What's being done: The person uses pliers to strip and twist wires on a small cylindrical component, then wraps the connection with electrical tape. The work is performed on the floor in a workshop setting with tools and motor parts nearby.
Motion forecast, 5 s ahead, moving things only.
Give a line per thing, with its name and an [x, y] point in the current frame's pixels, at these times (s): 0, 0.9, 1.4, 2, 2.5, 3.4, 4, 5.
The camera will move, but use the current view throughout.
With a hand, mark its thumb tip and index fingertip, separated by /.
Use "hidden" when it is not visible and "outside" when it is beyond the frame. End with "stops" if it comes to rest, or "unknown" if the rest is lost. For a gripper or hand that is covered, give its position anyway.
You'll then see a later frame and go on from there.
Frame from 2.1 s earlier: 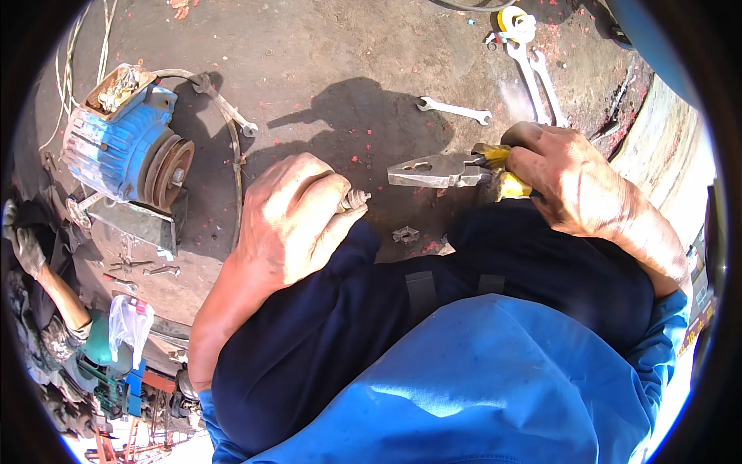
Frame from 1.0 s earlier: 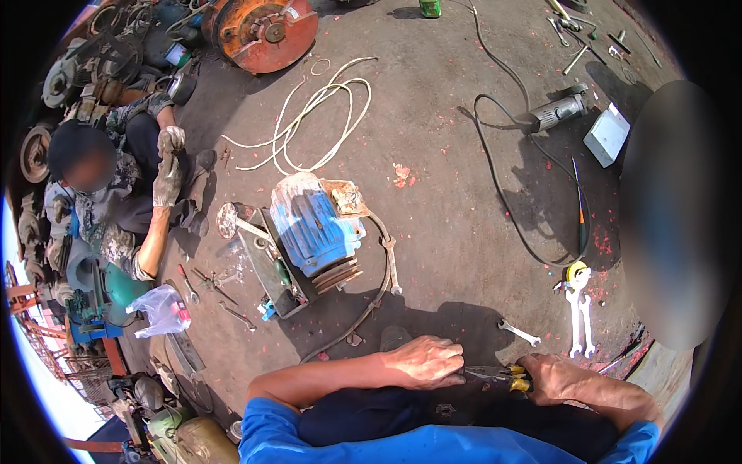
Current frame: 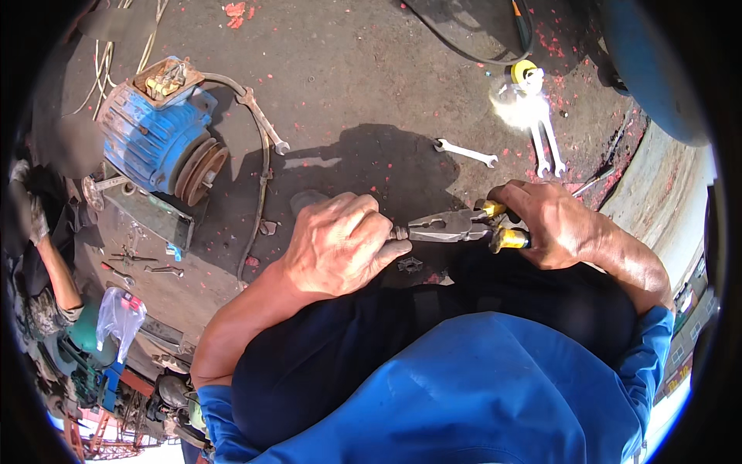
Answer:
pliers with yellow-green handles: [470, 227] [472, 225] [473, 222] [478, 206] [462, 217] [462, 239] [464, 243] [468, 238]
small cylindrical metal fitting: [397, 233] [392, 233] [394, 232] [384, 215] [385, 221] [408, 249] [412, 255] [413, 245]
left hand: [401, 247]/[375, 237] [401, 250]/[376, 234] [396, 242]/[392, 219] [390, 225]/[392, 202] [389, 233]/[386, 205] [389, 268]/[380, 248] [394, 274]/[383, 254] [396, 266]/[386, 248]
right hand: [512, 238]/[496, 199] [509, 234]/[504, 193] [515, 223]/[509, 183] [525, 218]/[503, 163] [511, 232]/[488, 209] [514, 242]/[497, 225] [516, 242]/[502, 223] [518, 241]/[505, 224]

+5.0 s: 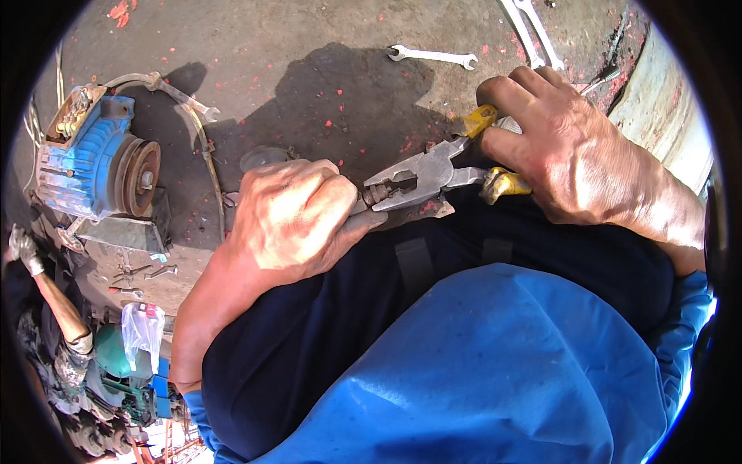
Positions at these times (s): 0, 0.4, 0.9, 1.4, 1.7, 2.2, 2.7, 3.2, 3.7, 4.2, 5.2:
pliers with yellow-green handles: [450, 168] [449, 169] [442, 118] [441, 116] [444, 129] [452, 171] [451, 160] [454, 122] [443, 99] [445, 101] [460, 75]
small cylindrical metal fitting: [373, 194] [372, 195] [339, 156] [327, 154] [353, 153] [376, 207] [373, 190] [339, 170] [311, 158] [306, 156] [294, 146]
left hand: [359, 225]/[332, 211] [359, 225]/[330, 213] [350, 180]/[326, 136] [341, 186]/[316, 133] [371, 178]/[323, 170] [385, 230]/[339, 220] [380, 216]/[345, 200] [355, 174]/[338, 136] [314, 157]/[298, 130] [309, 154]/[295, 122] [306, 152]/[299, 110]
right hand: [524, 162]/[500, 140] [524, 164]/[502, 142] [524, 116]/[513, 76] [525, 118]/[524, 79] [520, 136]/[516, 102] [520, 154]/[511, 125] [526, 149]/[514, 119] [521, 142]/[483, 106] [519, 143]/[471, 90] [519, 137]/[474, 88] [496, 100]/[481, 76]

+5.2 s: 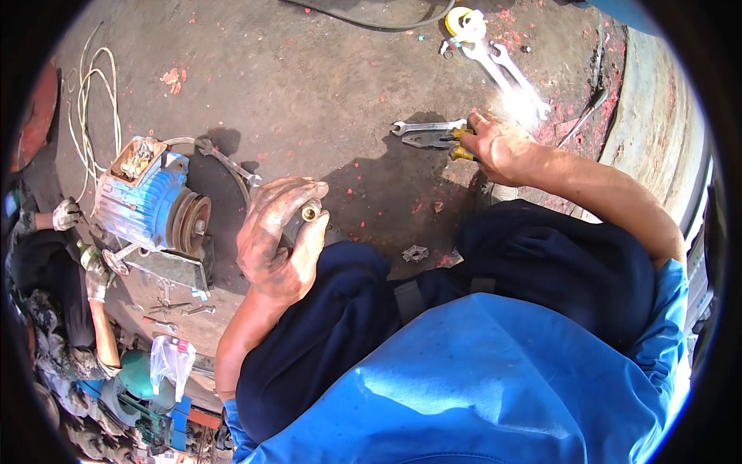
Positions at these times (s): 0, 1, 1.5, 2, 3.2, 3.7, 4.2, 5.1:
pliers with yellow-green handles: [448, 140] hidden hidden hidden hidden hidden hidden [508, 130]
small cylindrical metal fitting: [308, 213] [373, 188] [371, 177] [378, 185] [384, 187] [378, 187] [380, 183] [376, 195]
left hand: [318, 218]/[309, 192] [377, 208]/[361, 176] [370, 200]/[351, 168] [377, 203]/[356, 174] [382, 208]/[359, 180] [387, 209]/[357, 180] [388, 210]/[354, 177] [382, 212]/[362, 160]
right hand: [480, 156]/[465, 138] [390, 194]/[380, 179] [390, 195]/[385, 167] [395, 206]/[393, 176] [394, 202]/[398, 176] [380, 200]/[385, 185] [397, 201]/[386, 181] [383, 228]/[370, 179]

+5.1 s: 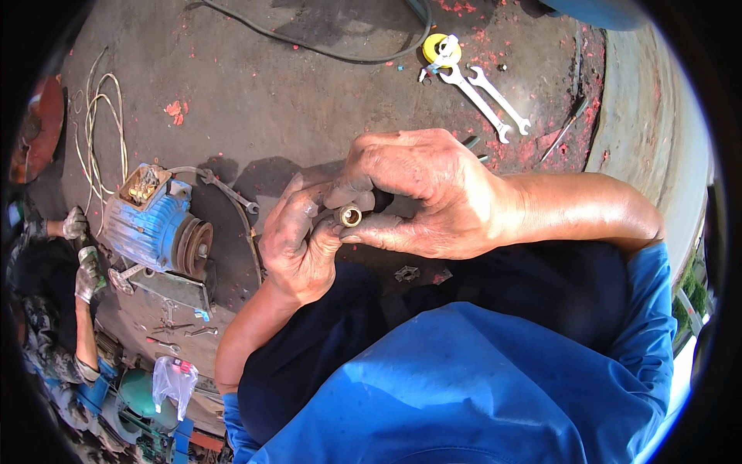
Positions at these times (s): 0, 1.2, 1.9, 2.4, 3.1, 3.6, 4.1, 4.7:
small cylindrical metal fitting: [349, 216] [353, 231] [353, 232] [353, 212] [355, 213] [358, 217] [358, 226] [358, 236]
left hand: [353, 230]/[341, 187] [357, 237]/[339, 201] [356, 234]/[338, 199] [349, 226]/[331, 208] [353, 226]/[330, 206] [351, 231]/[332, 221] [375, 250]/[343, 234] [371, 242]/[346, 230]
right hand: [354, 243]/[341, 203] [365, 252]/[369, 220] [368, 255]/[361, 218] [366, 220]/[348, 204] [375, 221]/[358, 204] [371, 231]/[366, 208] [387, 255]/[387, 222] [371, 225]/[379, 218]

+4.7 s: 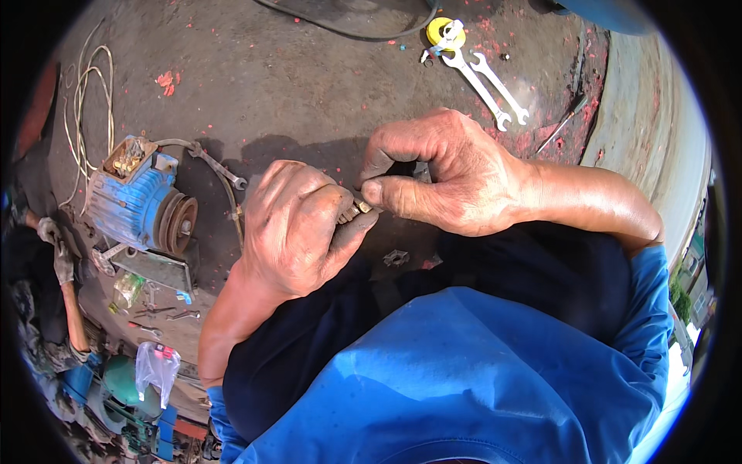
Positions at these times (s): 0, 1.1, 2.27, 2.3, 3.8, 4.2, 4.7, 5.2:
small cylindrical metal fitting: [357, 206] [353, 193] [358, 173] [356, 171] [348, 192] [355, 204] stops
left hand: [369, 215]/[345, 199] [362, 212]/[333, 188] [354, 196]/[339, 167] [358, 194]/[339, 164] [354, 203]/[338, 170] [370, 210]/[342, 176] [364, 205]/[338, 182] [376, 213]/[340, 178]
right hand: [373, 194]/[379, 189] [371, 193]/[355, 178] [363, 190]/[358, 166] [365, 187]/[359, 163] [362, 218]/[376, 167] [365, 227]/[379, 189] [364, 236]/[376, 189] [365, 234]/[374, 193]

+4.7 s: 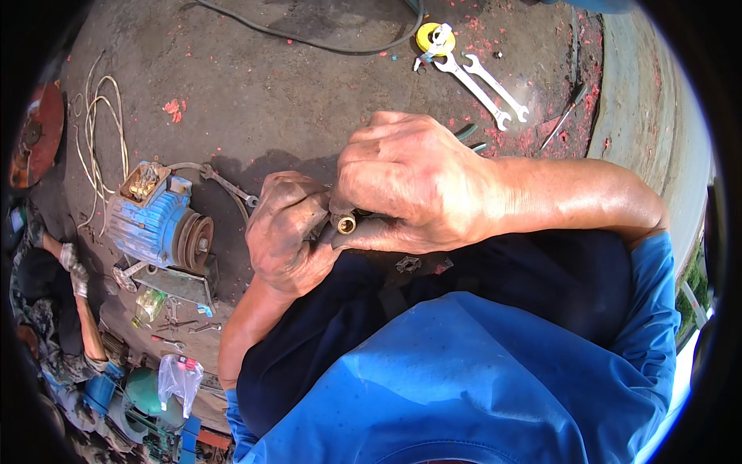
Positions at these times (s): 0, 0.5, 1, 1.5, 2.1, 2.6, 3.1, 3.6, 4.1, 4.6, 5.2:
small cylindrical metal fitting: [344, 223] [345, 222] [347, 222] [331, 192] [325, 183] [268, 188] [265, 167] [262, 160] [225, 149] [226, 172] [227, 137]
black-handled screwdriver: [565, 116] [565, 116] [565, 116] [565, 116] [565, 116] [565, 116] [565, 116] [564, 114] [490, 92] [303, 176] [301, 141]
left hand: [358, 218]/[329, 200] [368, 226]/[332, 195] [363, 222]/[333, 193] [350, 203]/[320, 176] [338, 193]/[315, 165] [290, 180]/[282, 163] [267, 171]/[259, 162] [249, 158]/[251, 149] [200, 152]/[225, 148] [195, 177]/[219, 164] [241, 143]/[226, 120]
right hand: [355, 248]/[360, 205] [355, 246]/[359, 209] [359, 243]/[366, 207] [341, 200]/[342, 186] [339, 178]/[322, 178] [421, 32]/[422, 25] [429, 2]/outside [563, 139]/[555, 126] [504, 114]/[492, 97] [335, 188]/[317, 170] [320, 155]/[310, 140]

